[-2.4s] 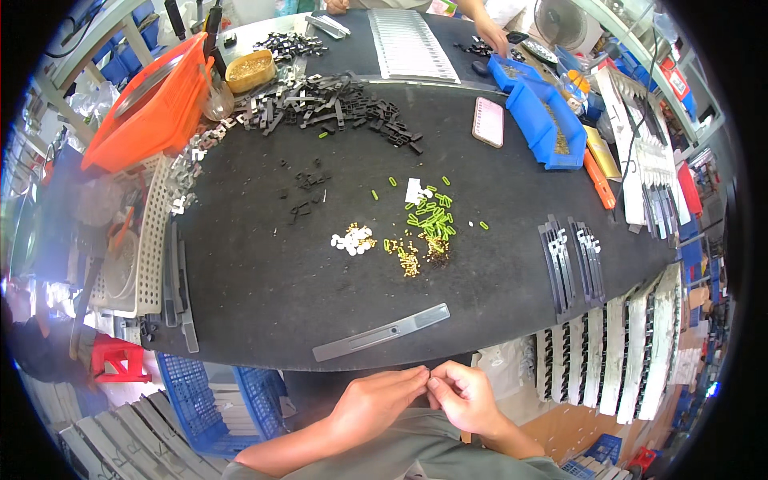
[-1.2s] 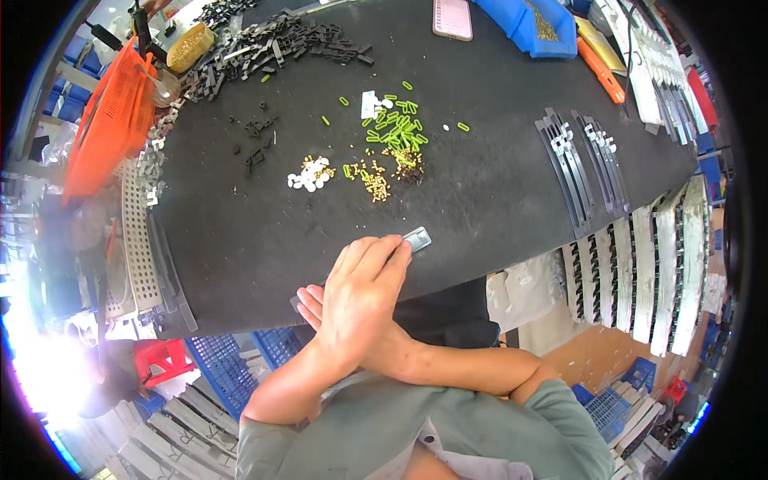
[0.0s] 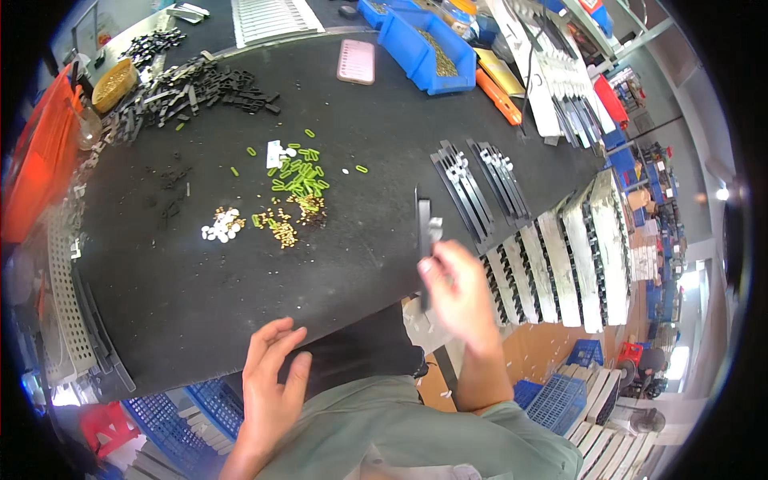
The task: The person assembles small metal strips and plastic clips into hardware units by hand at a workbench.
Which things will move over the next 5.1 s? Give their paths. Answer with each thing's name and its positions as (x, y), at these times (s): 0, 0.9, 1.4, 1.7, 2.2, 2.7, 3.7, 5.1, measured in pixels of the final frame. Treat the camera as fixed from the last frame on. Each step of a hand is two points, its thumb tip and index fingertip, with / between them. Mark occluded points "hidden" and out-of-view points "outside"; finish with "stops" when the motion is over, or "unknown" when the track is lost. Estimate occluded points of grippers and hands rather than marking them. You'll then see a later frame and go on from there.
long grey metal latch housing: (425, 246) (449, 203) stops
small silver metal clip: hidden hidden (100, 195) (273, 317) (311, 296) (309, 300) (296, 309) (285, 332)
left hand: (305, 360)/(301, 335) (109, 207)/(98, 201) (99, 202)/(95, 195) (266, 325)/(261, 301) (200, 168)/(198, 157) (148, 176)/(145, 170) (296, 319)/(294, 288) (273, 319)/(268, 314)
right hand: (419, 267)/(419, 256) (386, 251)/(393, 211) (375, 261)/(386, 222) (284, 328)/(269, 298) (312, 306)/(309, 291) (312, 311)/(308, 296) (314, 307)/(293, 299) (280, 318)/(276, 323)

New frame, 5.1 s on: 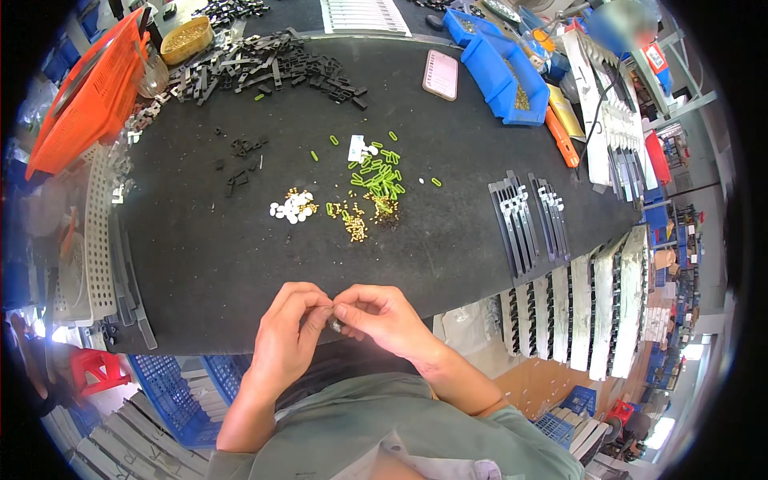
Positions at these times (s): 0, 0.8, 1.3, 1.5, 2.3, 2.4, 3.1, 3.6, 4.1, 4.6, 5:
small silver metal clip: (337, 323) (367, 319) (387, 311) (388, 308) (385, 309) (387, 309) (390, 308) (389, 329) (393, 290) (398, 266) (390, 273)
left hand: (328, 309)/(324, 303) (291, 301)/(285, 294) (335, 294)/(334, 287) (353, 304)/(357, 296) (369, 326)/(378, 314) (370, 324)/(379, 312) (362, 310)/(363, 301) (373, 326)/(375, 321) (330, 284)/(329, 274) (332, 223)/(324, 218) (329, 230)/(326, 223)
right hand: (336, 309)/(329, 313) (376, 314)/(366, 308) (391, 316)/(385, 301) (392, 313)/(384, 299) (391, 316)/(381, 302) (393, 315)/(382, 301) (395, 314)/(387, 300) (389, 339)/(384, 319) (402, 300)/(399, 286) (402, 277)/(402, 257) (392, 286)/(391, 266)

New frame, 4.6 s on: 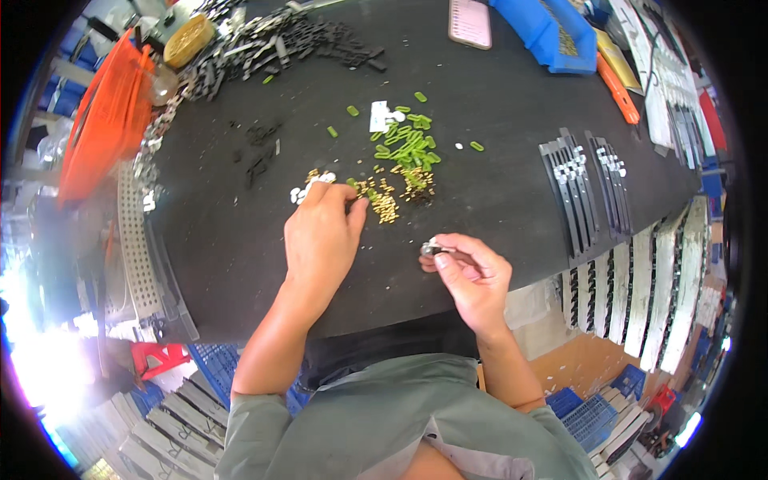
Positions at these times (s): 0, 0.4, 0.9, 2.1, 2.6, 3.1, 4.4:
small silver metal clip: (433, 248) (424, 256) (426, 252) (424, 261) (406, 283) (431, 258) (450, 273)
left hand: (359, 203)/(350, 198) (357, 211)/(352, 204) (411, 272)/(410, 263) (391, 285)/(385, 279) (391, 286)/(395, 274) (304, 171)/(300, 151) (314, 311)/(300, 291)
right hand: (438, 260)/(437, 238) (428, 270)/(426, 248) (424, 272)/(423, 252) (446, 262)/(428, 252) (412, 291)/(398, 269) (430, 261)/(425, 250) (443, 276)/(441, 261)

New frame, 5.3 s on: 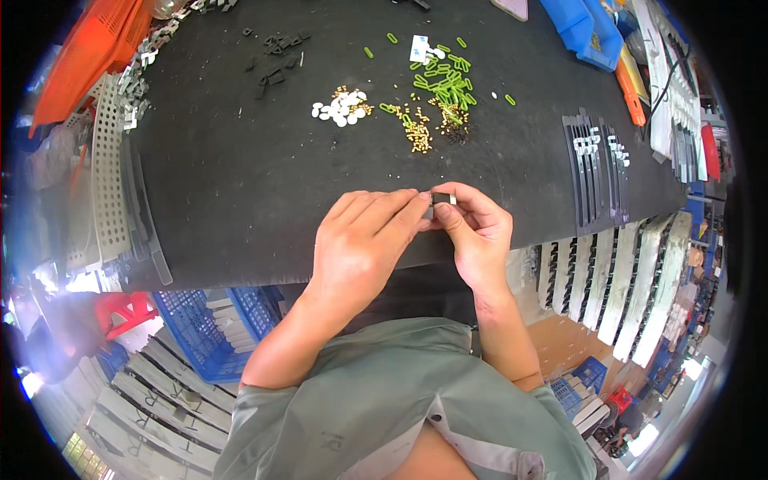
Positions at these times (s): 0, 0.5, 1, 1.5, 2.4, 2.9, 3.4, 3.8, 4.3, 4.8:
small silver metal clip: (443, 199) (430, 214) (429, 217) (424, 211) (422, 208) (433, 213) (422, 212) (444, 200) (448, 203) (451, 198)
narrow grey metal strip with hole: (402, 209) (389, 215) (375, 224) (372, 216) (369, 212) (378, 220) (369, 221) (386, 205) (388, 210) (397, 204)
small black plastic end clip: hidden hidden hidden hidden hidden (280, 100) (279, 102) (283, 195) (343, 220) (361, 208)
left hand: (412, 228)/(421, 200) (408, 227)/(409, 202) (345, 83)/(338, 66) (283, 15)/(280, 5) (289, 1)/(282, 1) (267, 107)/(265, 100) (276, 112)/(270, 95) (282, 203)/(284, 184) (352, 233)/(348, 199) (360, 222)/(354, 190)
right hand: (438, 205)/(432, 187) (429, 216)/(423, 200) (423, 221)/(421, 211) (421, 218)/(417, 205) (420, 216)/(415, 203) (423, 218)/(421, 207) (418, 220)/(414, 207) (435, 206)/(430, 194) (441, 205)/(434, 193) (448, 194)/(441, 187)

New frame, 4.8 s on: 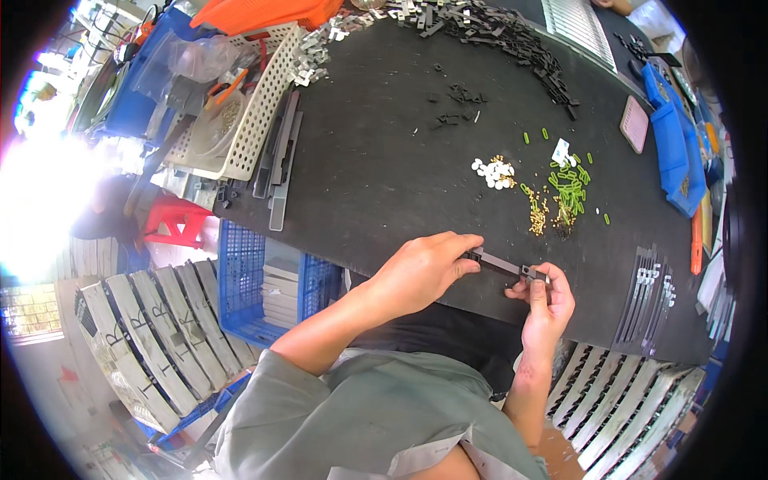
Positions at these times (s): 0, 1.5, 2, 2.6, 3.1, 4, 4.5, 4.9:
small silver metal clip: (540, 277) (556, 285) (600, 295) (600, 290) (602, 291) (595, 307) (573, 306) (556, 316)
narrow grey metal strip with hole: (500, 264) (518, 263) (575, 269) (574, 266) (576, 266) (562, 286) (537, 294) hidden
small black plastic end clip: (473, 254) (483, 244) (554, 244) (550, 238) (552, 239) (535, 266) hidden hidden
long grey metal latch housing: hidden (359, 153) (459, 257) (459, 257) (462, 257) (477, 244) (473, 264) (498, 296)
left hand: (473, 264)/(478, 239) (341, 191)/(333, 188) (462, 216)/(463, 200) (450, 183)/(453, 175) (442, 252)/(456, 249) (456, 248)/(461, 240) (454, 272)/(461, 264) (470, 295)/(511, 291)
right hand: (537, 274)/(534, 267) (550, 285)/(552, 273) (597, 294)/(599, 283) (596, 290)/(600, 279) (598, 290)/(600, 278) (591, 307)/(592, 295) (563, 307)/(567, 296) (539, 317)/(546, 308)

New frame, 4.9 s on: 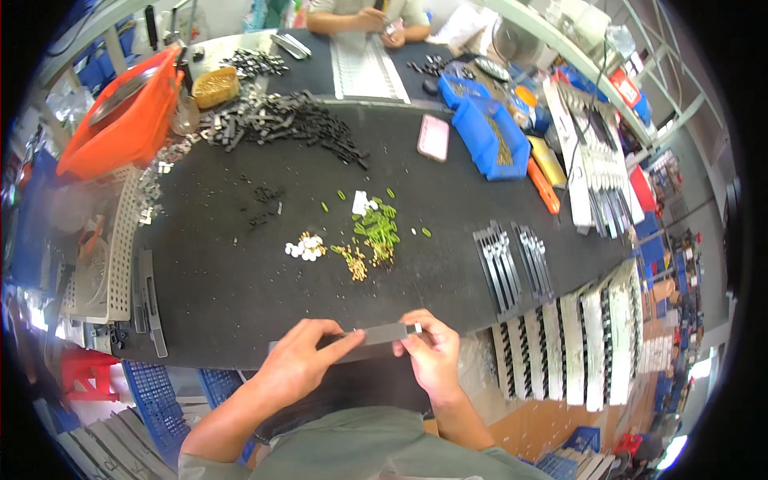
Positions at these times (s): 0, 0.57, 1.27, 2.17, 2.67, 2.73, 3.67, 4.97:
long grey metal latch housing: (354, 340) (380, 345) (336, 324) (348, 324) (348, 324) (348, 324) (348, 324) (334, 331)
small white sticker sheet: (360, 203) (360, 203) (360, 203) (390, 263) (366, 304) (360, 317) (401, 352) hidden
left hand: (330, 350)/(358, 331) (366, 356)/(357, 346) (351, 221)/(341, 211) (374, 274)/(367, 266) (355, 311)/(346, 303) (355, 319)/(352, 316) (386, 369)/(394, 350) (338, 328)/(316, 316)
right hand: (400, 338)/(401, 328) (424, 345)/(423, 329) (396, 323)/(391, 311) (416, 299)/(406, 291) (384, 315)/(381, 306) (376, 328)/(374, 316) (402, 361)/(401, 365) (294, 367)/(288, 332)

